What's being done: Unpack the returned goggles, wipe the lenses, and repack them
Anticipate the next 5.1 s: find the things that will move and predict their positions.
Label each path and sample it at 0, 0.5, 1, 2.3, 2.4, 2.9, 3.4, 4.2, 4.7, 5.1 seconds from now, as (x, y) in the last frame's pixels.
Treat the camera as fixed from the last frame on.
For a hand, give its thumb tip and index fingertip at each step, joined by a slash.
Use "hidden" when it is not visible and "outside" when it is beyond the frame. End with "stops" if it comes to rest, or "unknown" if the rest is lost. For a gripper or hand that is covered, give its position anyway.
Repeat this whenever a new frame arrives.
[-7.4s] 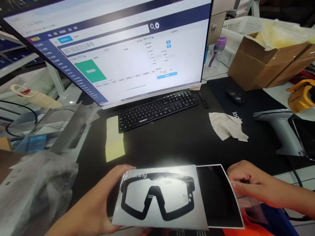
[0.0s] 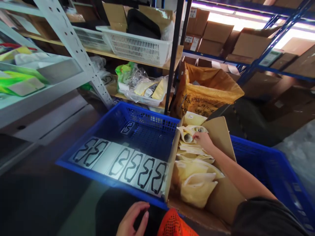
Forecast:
left hand: (148, 213)/(150, 208) (148, 210)/(150, 205) (182, 156)/(185, 157) (192, 135)/(190, 136) (190, 135)/(189, 135) (195, 139)/(196, 139) (195, 139)/(195, 139) (193, 140)/(195, 135) stops
right hand: (194, 138)/(192, 140) (201, 142)/(200, 138) (208, 142)/(205, 142) (207, 140)/(205, 142) (206, 140)/(203, 140) (205, 143)/(200, 142) (205, 141)/(199, 138) (202, 139)/(199, 139) (203, 139)/(200, 137) (218, 132)/(216, 132)

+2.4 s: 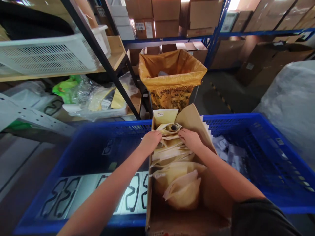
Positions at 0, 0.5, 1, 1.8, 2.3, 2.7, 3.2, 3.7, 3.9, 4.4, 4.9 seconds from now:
white barcode label sheet: hidden hidden hidden hidden hidden (180, 131) (179, 144) (114, 228) outside (186, 150) (179, 139)
left hand: (162, 138)/(161, 139) (167, 141)/(170, 140) (168, 141)/(169, 140) (167, 142)/(168, 136) (168, 143)/(168, 134) (168, 144)/(169, 137) (161, 147)/(162, 142) (71, 225)/(90, 219) outside (130, 198)/(137, 193) (138, 197)/(143, 194)
right hand: (181, 137)/(178, 137) (180, 140)/(176, 141) (180, 138)/(174, 136) (176, 137)/(175, 138) (178, 136)/(175, 135) (186, 126)/(186, 126) (194, 149)/(201, 142) outside/(145, 210) outside/(134, 229) (203, 157)/(193, 151) (195, 143)/(188, 139)

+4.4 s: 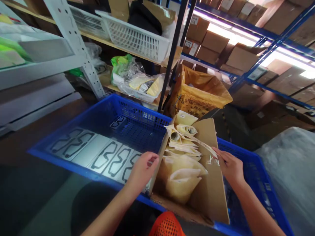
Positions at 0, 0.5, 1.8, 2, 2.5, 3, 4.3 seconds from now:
white barcode label sheet: (205, 146) (194, 140) hidden hidden (191, 164) (141, 225) hidden
yellow zip pouch with white sticker: (187, 130) (187, 130) (187, 132) (191, 129) (162, 165) outside outside
left hand: (158, 159)/(159, 159) (157, 163)/(157, 165) (147, 184)/(148, 186) (140, 190)/(142, 189) (124, 207)/(131, 173) outside unknown
right hand: (218, 156)/(211, 149) (207, 148)/(201, 143) (192, 134)/(191, 135) (204, 129)/(202, 131) (186, 169)/(183, 162) outside/(147, 227) outside

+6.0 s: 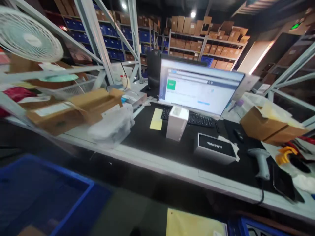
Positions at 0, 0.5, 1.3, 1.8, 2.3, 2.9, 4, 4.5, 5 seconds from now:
white barcode label sheet: hidden hidden hidden (186, 123) (159, 135) (159, 140) (151, 124) hidden hidden
yellow zip pouch with white sticker: hidden hidden (152, 99) (153, 103) (144, 118) (134, 111) stops
goggles in frosted plastic bag: (112, 126) (112, 126) (112, 126) (112, 126) (112, 126) (117, 121) (137, 112) (144, 118) (155, 118)

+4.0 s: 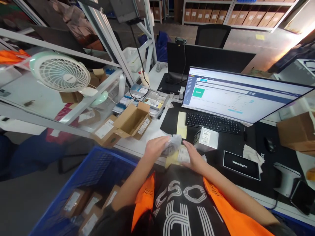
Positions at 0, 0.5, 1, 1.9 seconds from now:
goggles in frosted plastic bag: (172, 145) (178, 150) (188, 153) (175, 148)
left hand: (166, 142)/(169, 141) (176, 164)/(166, 138) (186, 170)/(184, 142) (161, 127)/(163, 134)
right hand: (182, 163)/(182, 142) (184, 145)/(180, 143) (190, 149)/(188, 149) (195, 164)/(195, 147)

